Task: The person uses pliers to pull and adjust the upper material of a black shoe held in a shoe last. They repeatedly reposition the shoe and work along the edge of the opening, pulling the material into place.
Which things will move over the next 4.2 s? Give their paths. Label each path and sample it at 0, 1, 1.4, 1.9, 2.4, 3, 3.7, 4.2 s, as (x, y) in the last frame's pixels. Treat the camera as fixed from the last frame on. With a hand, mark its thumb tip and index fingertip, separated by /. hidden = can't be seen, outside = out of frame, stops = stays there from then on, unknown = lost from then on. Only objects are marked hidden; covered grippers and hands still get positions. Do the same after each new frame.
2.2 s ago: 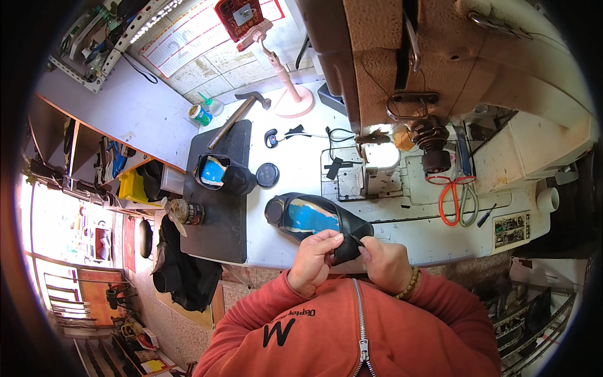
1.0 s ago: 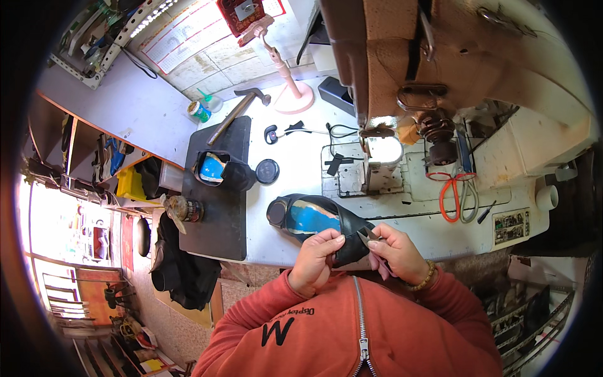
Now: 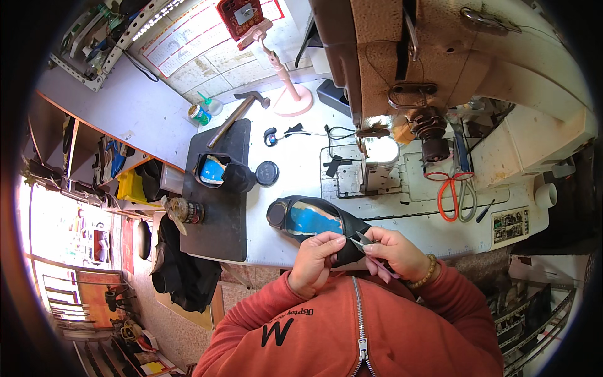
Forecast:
small pink-handled pliers: (368, 250) (366, 249) (366, 250) (367, 251) (373, 242) (387, 240) (370, 238) (364, 241)
left hand: (338, 237)/(344, 239) (340, 237)/(344, 239) (341, 237)/(344, 239) (341, 238)/(345, 240) (339, 237)/(346, 238) (361, 240)/(364, 235) (342, 234)/(345, 240) (346, 237)/(347, 239)
right hand: (367, 246)/(366, 252) (364, 249)/(363, 253) (364, 248)/(363, 254) (365, 249)/(364, 254) (365, 247)/(371, 237) (371, 246)/(383, 234) (367, 241)/(367, 234) (366, 249)/(373, 239)

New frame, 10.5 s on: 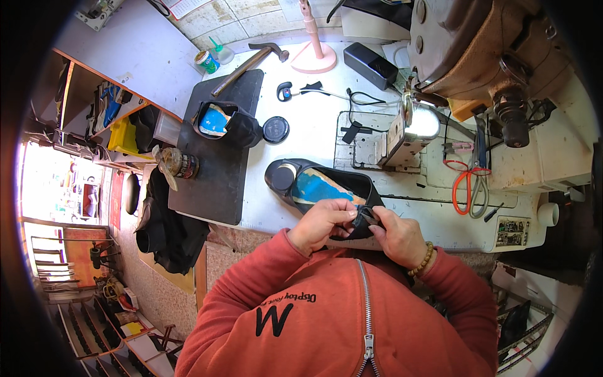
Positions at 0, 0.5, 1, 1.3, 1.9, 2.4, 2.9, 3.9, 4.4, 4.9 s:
right hand: (371, 229)/(375, 210) (369, 229)/(372, 206) (371, 230)/(373, 210) (372, 235)/(375, 218) (375, 231)/(378, 221) (371, 228)/(375, 206) (374, 233)/(375, 215) (367, 233)/(373, 212) (373, 229)/(368, 214) (372, 237)/(373, 218)

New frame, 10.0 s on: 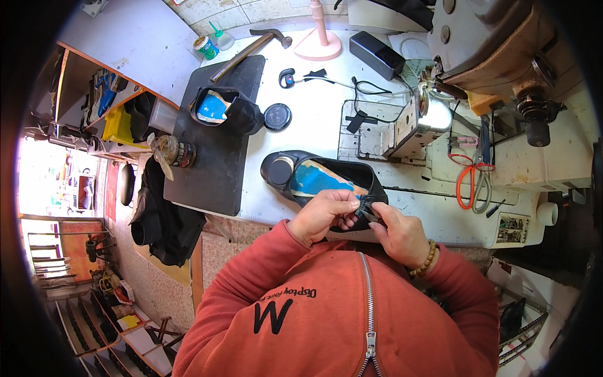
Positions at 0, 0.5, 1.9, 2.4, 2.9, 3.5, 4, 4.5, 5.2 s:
small pink-handled pliers: (373, 218) (380, 211) (378, 208) (391, 197) (380, 211) (380, 209) (396, 194) (380, 212) (397, 209)
left hand: (356, 200)/(356, 208) (357, 203)/(360, 207) (360, 199)/(361, 207) (360, 201)/(361, 207) (360, 200)/(361, 207) (359, 200)/(360, 207) (360, 203)/(360, 209) (360, 201)/(360, 209) (370, 211)/(369, 211)
right hand: (372, 224)/(374, 206) (381, 218)/(384, 198) (385, 219)/(382, 199) (383, 208)/(386, 192) (382, 220)/(383, 201) (382, 217)/(382, 201) (388, 203)/(394, 184) (384, 221)/(384, 201) (381, 216)/(388, 196)

